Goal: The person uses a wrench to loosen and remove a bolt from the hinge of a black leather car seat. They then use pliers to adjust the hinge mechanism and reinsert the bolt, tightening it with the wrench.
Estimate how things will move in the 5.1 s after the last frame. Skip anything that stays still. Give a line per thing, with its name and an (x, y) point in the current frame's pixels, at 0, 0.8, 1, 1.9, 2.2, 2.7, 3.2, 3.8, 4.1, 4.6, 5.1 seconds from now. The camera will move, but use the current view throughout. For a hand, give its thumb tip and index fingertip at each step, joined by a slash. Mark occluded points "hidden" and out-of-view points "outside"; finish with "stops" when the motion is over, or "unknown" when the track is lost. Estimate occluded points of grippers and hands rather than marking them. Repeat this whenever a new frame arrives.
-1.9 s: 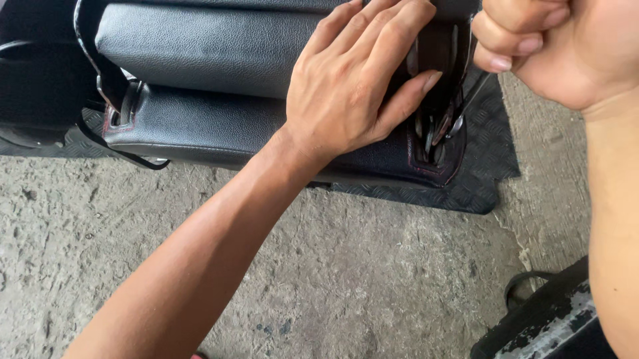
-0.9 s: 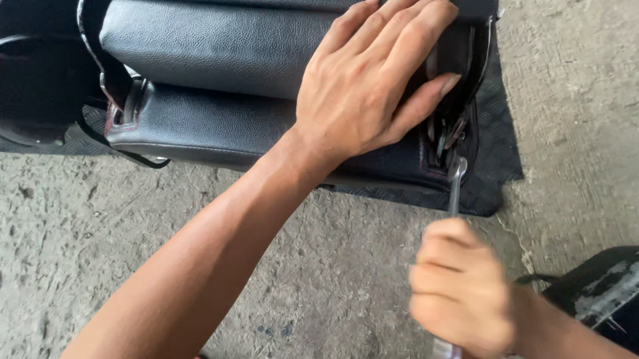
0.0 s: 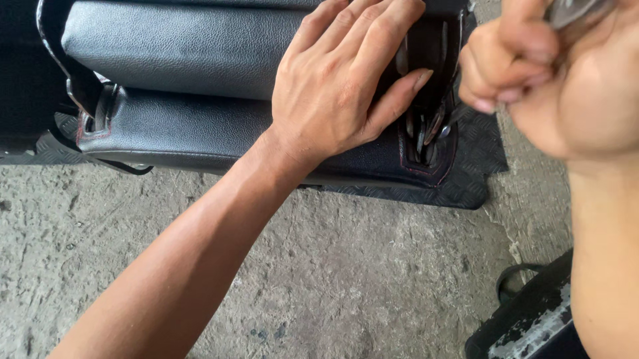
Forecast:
silver combination wrench: (494, 78) (444, 218) (541, 125) (475, 88) (530, 84) (462, 227) (560, 62) (514, 56) (523, 105) (538, 187) (520, 95)
left hand: (421, 70)/outside (419, 71)/outside (417, 78)/(404, 11) (414, 79)/(410, 5) (413, 81)/(407, 1) (427, 75)/outside (415, 73)/outside (414, 76)/(406, 5) (414, 77)/(406, 1) (414, 78)/(408, 0) (413, 75)/(404, 4)
right hand: outside/(558, 69) (398, 355)/(423, 299) (624, 136)/(582, 161) outside/(565, 49) (613, 62)/(539, 125) (429, 333)/(457, 317) (574, 33)/(587, 88) outside/(521, 95) (428, 231)/(477, 223) (499, 234)/(545, 237) (576, 40)/(597, 94)

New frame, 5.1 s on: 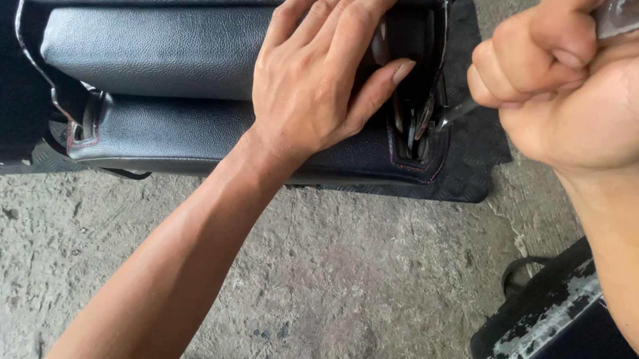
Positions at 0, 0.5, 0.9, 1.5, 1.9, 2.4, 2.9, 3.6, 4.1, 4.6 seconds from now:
silver combination wrench: (509, 82) (524, 80) (417, 190) (518, 86) (495, 76) (469, 74) (469, 63) (492, 52) (441, 196) (527, 159)
right hand: (564, 19)/(592, 77) (562, 31)/(559, 90) (370, 308)/(416, 266) (572, 50)/(612, 87) outside/(578, 48) outside/(556, 32) outside outside/(520, 42) (415, 313)/(433, 264) (541, 236)/(561, 236)

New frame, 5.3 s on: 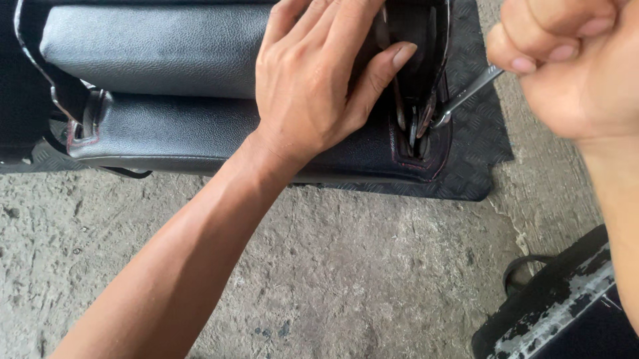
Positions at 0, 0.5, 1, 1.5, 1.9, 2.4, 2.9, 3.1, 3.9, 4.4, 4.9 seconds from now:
silver combination wrench: (496, 72) (529, 78) (485, 186) (488, 203) (526, 57) (501, 65) (476, 63) (497, 39) (548, 72) (493, 59) (467, 40)
left hand: (396, 51)/outside (389, 56)/outside (398, 53)/outside (409, 49)/outside (402, 49)/outside (408, 44)/outside (403, 52)/outside (398, 57)/outside (408, 52)/outside (408, 53)/outside (402, 62)/outside
right hand: outside/(610, 52) outside/(579, 71) (490, 234)/(469, 213) (501, 327)/(484, 286) outside/(598, 55) outside/(585, 59) outside/(540, 42) (549, 52)/(495, 99) outside/(579, 97) outside/(540, 75) outside/(494, 66)

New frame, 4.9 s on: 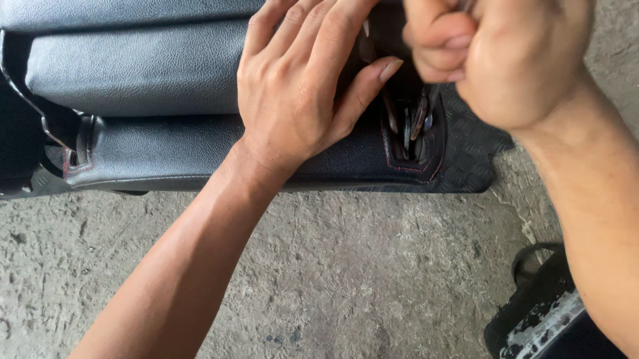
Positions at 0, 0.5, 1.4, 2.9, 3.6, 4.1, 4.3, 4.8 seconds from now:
silver combination wrench: (451, 40) (433, 195) (530, 52) (513, 116) (465, 66) (408, 204) (459, 208) (522, 37)
right hand: outside/(482, 63) (393, 279)/(414, 243) outside/(553, 53) (511, 134)/(524, 152) outside/(540, 37) (356, 304)/(400, 273) (424, 343)/(447, 286) outside/(542, 19)

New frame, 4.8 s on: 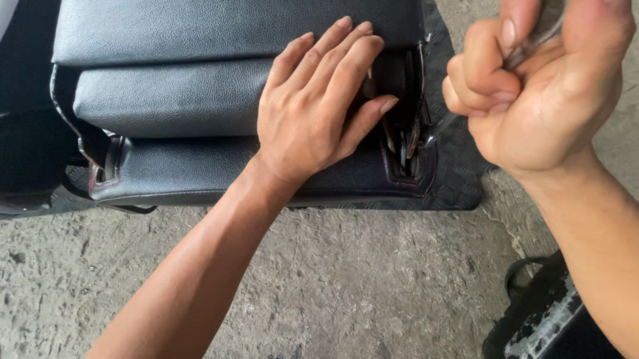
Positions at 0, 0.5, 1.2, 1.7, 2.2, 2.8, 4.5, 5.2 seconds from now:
silver combination wrench: (489, 80) (467, 79) (412, 210) (533, 113) (492, 86) (491, 139) hidden (435, 233)
rusty metal pliers: (373, 94) (373, 92) (375, 94) (373, 93) (372, 93) (375, 95) hidden (351, 100)
left hand: (388, 97)/(370, 35) (388, 98)/(372, 39) (386, 98)/(368, 44) (388, 97)/(371, 36) (385, 97)/(365, 42) (392, 98)/(375, 36) (405, 103)/(384, 90) (367, 101)/(335, 38)
right hand: (615, 7)/(505, 66) outside/(495, 54) (378, 302)/(394, 264) outside/(541, 115) (611, 13)/(508, 63) (517, 130)/(467, 146) (306, 137)/(318, 150) outside/(447, 305)

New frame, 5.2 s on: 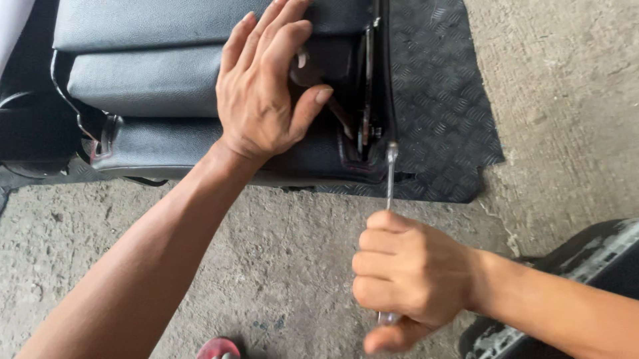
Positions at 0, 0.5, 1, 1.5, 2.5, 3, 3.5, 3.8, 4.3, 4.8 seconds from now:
silver combination wrench: (389, 219) (519, 51) (482, 45) (442, 38) (445, 62) (432, 160) (484, 121) (450, 99) (457, 115) (441, 118)
rusty metal pliers: (315, 85) (293, 76) (297, 86) (318, 82) (332, 81) (325, 87) (326, 82) (331, 74) (314, 74) (334, 138)
left hand: (330, 86)/(296, 24) (307, 79)/(276, 21) (297, 76)/outside (335, 86)/(309, 30) (348, 81)/(332, 30) (345, 96)/(330, 45) (343, 85)/(331, 37) (343, 71)/(333, 18) (337, 69)/(325, 27) (336, 133)/(352, 124)
right hand: (370, 337)/(393, 289) (498, 44)/(488, 64) (523, 71)/(520, 89) outside/(468, 29) (460, 2)/(456, 25) (419, 177)/(449, 148) (493, 121)/(497, 114) (443, 88)/(470, 73) (454, 118)/(485, 96) (425, 135)/(425, 127)

